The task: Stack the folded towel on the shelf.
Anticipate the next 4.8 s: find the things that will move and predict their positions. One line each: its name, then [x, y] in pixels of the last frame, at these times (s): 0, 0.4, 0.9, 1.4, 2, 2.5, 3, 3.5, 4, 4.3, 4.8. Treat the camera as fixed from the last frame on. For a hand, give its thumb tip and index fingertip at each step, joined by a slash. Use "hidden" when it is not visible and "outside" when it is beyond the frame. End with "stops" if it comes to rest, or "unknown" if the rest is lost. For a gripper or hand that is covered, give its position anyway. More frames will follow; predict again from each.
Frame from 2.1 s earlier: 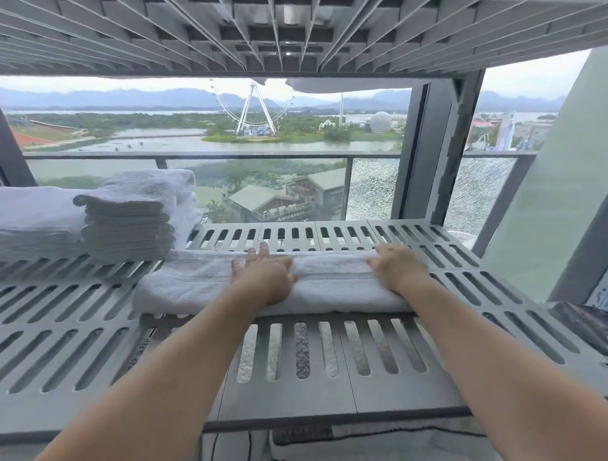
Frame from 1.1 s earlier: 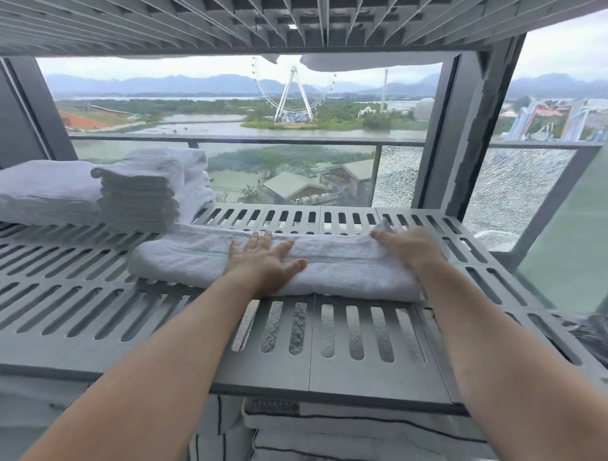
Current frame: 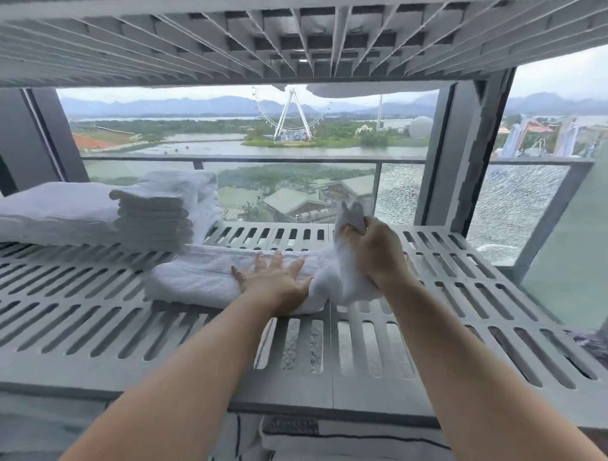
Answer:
white hand towel: [290, 276] [265, 270] [207, 274] [200, 273] [213, 275] [203, 274] [208, 268] [218, 274] [203, 290] [178, 303] [78, 292]
left hand: [310, 274]/[302, 257] [262, 283]/[256, 263] [179, 250]/[190, 261] [165, 230]/[189, 243] [190, 256]/[185, 263] [177, 257]/[170, 260] [217, 218]/[231, 228] [224, 246]/[237, 235] [193, 268]/[204, 252] [172, 289]/[177, 264] [71, 293]/[76, 256]
right hand: [349, 223]/[350, 232] [289, 196]/[291, 205] [208, 229]/[216, 234] [201, 220]/[203, 224] [222, 248]/[245, 234] [202, 249]/[230, 235] [205, 260]/[218, 265] [235, 256]/[244, 267] [224, 256]/[247, 274] [191, 296]/[228, 286] [101, 287]/[132, 248]

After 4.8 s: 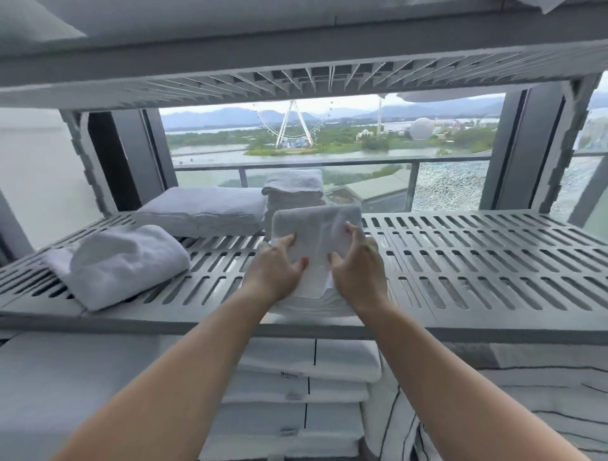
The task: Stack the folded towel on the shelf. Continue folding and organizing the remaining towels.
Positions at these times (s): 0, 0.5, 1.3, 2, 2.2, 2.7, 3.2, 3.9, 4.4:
white hand towel: [315, 257] [229, 204] [225, 175] [232, 186] [227, 185] stops
white hand towel: [122, 264] [122, 264] [122, 264] [122, 264] [122, 264] [122, 264] [122, 264] [139, 270] [141, 269]
left hand: [303, 259]/[289, 234] [213, 203]/[207, 181] [209, 175]/[206, 164] [213, 186]/[212, 189] [209, 187]/[209, 192] [185, 203]/[187, 213] [155, 223]/[161, 223] [125, 253]/[118, 245] [127, 257]/[125, 252]
right hand: [333, 252]/[349, 222] [244, 200]/[258, 175] [239, 170]/[251, 155] [247, 185]/[255, 181] [243, 188]/[252, 185] [208, 205]/[206, 205] [170, 229]/[178, 247] [162, 262]/[181, 244] [166, 267]/[177, 248]

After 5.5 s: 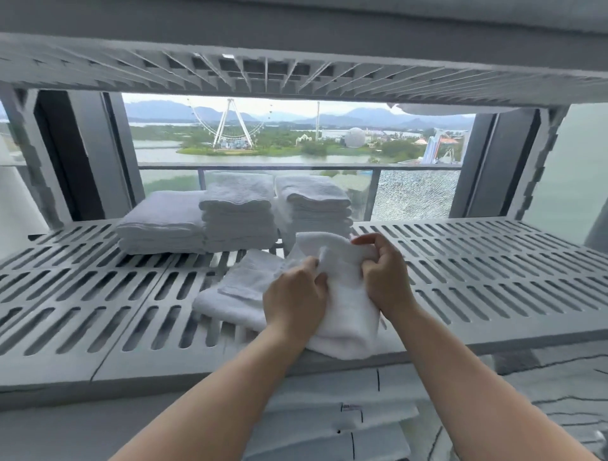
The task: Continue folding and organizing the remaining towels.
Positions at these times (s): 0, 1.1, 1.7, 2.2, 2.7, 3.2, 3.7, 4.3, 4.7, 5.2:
white hand towel: [304, 295] [466, 258] [474, 255] [512, 282] [482, 276] [502, 281] [482, 279] [503, 284] [505, 291] [499, 297]
left hand: [322, 270]/[318, 265] [488, 243]/[469, 221] [519, 226]/[514, 203] [516, 241]/[515, 250] [486, 270]/[458, 264] [523, 274]/[479, 264] [486, 261]/[459, 253] [518, 274]/[493, 267] [492, 274]/[484, 277] [492, 291]/[477, 287]
right hand: [371, 270]/[352, 246] [538, 255]/[531, 238] [537, 242]/[530, 245] outside/[595, 215] [541, 273]/[539, 263] [556, 247]/[553, 244] [529, 265]/[523, 264] [541, 278]/[563, 282] [532, 297]/[539, 307] [511, 265]/[488, 264]

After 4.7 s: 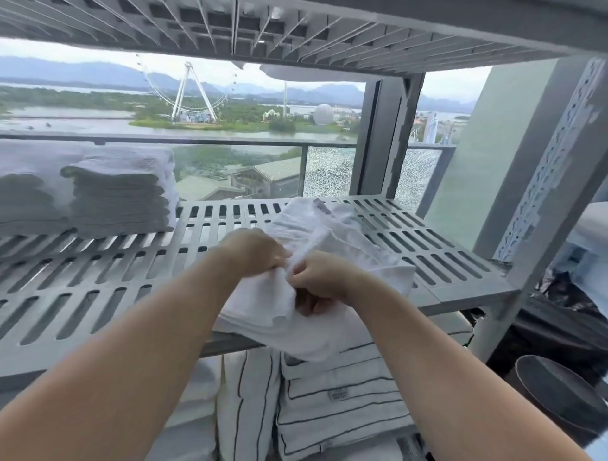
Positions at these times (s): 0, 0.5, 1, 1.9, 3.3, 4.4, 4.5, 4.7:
white hand towel: [313, 276] [308, 281] [290, 261] [297, 252] [304, 260] [303, 260] [305, 261] [299, 261]
left hand: [285, 258]/[287, 261] [276, 278]/[267, 273] [228, 192]/[232, 185] [275, 236]/[272, 229] [214, 374]/[215, 299] [194, 337]/[232, 324] [187, 359]/[235, 325] [219, 342]/[231, 324]
right hand: [297, 285]/[294, 296] [311, 248]/[294, 247] [299, 219]/[283, 206] [353, 231]/[352, 231] [233, 320]/[231, 304] [258, 274]/[258, 285] [255, 275]/[253, 284] [258, 267]/[255, 280]

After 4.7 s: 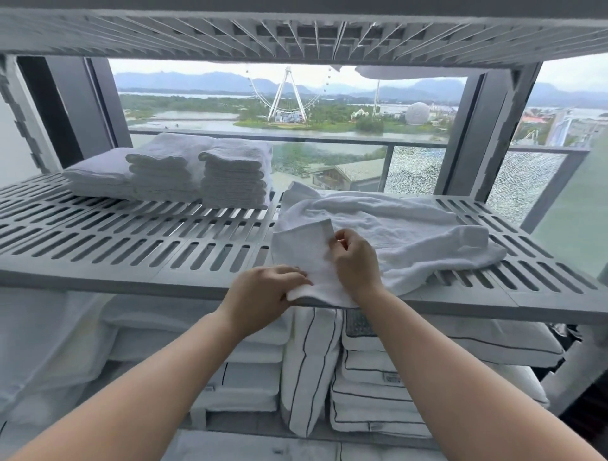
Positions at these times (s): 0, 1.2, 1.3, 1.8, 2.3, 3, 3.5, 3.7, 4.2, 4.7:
white hand towel: [371, 240] [387, 236] [384, 235] [363, 227] [382, 235] [416, 240] [416, 245] [409, 242] [408, 243] [429, 245]
left hand: [297, 293]/[307, 281] [314, 242]/[309, 230] [313, 242]/[310, 241] [279, 191]/[276, 197] [363, 209]/[357, 211] [463, 261]/[467, 258] [463, 240]/[456, 240] [458, 225]/[453, 224] [449, 223]/[448, 223] [471, 214]/[471, 215]
right hand: [334, 241]/[330, 250] [320, 246]/[316, 251] [319, 248]/[316, 249] [396, 241]/[389, 249] [433, 252]/[446, 233] [495, 242]/[493, 237] [473, 214]/[463, 222] [474, 219]/[454, 221] [476, 227]/[475, 225] [488, 201]/[493, 226]

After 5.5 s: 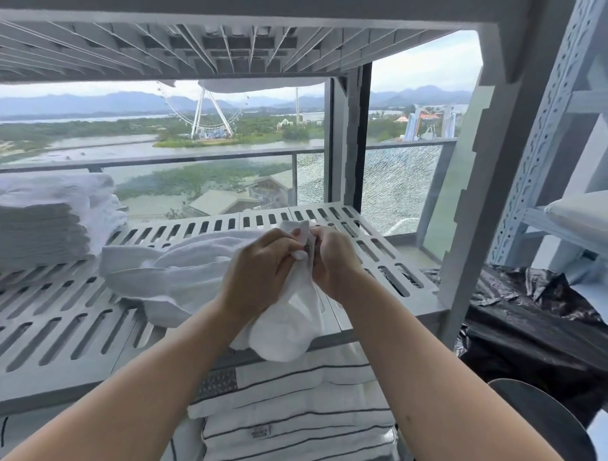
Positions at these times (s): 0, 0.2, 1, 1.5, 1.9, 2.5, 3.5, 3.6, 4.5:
white hand towel: [233, 285] [231, 283] [242, 291] [227, 288] [221, 250] [222, 191] [221, 222] [218, 217] [215, 225]
left hand: [297, 250]/[298, 251] [294, 252]/[298, 255] [200, 263]/[196, 268] [188, 300]/[187, 309] [198, 247]/[193, 250] [166, 184]/[168, 191] [127, 228]/[128, 223] [121, 214]/[121, 206] [117, 243]/[129, 240]
right hand: [310, 242]/[298, 241] [308, 235]/[302, 237] [318, 267]/[304, 275] [267, 261]/[259, 261] [249, 235]/[236, 232] [262, 188]/[259, 182] [309, 212]/[296, 208] [313, 212]/[301, 207] [306, 222]/[301, 226]

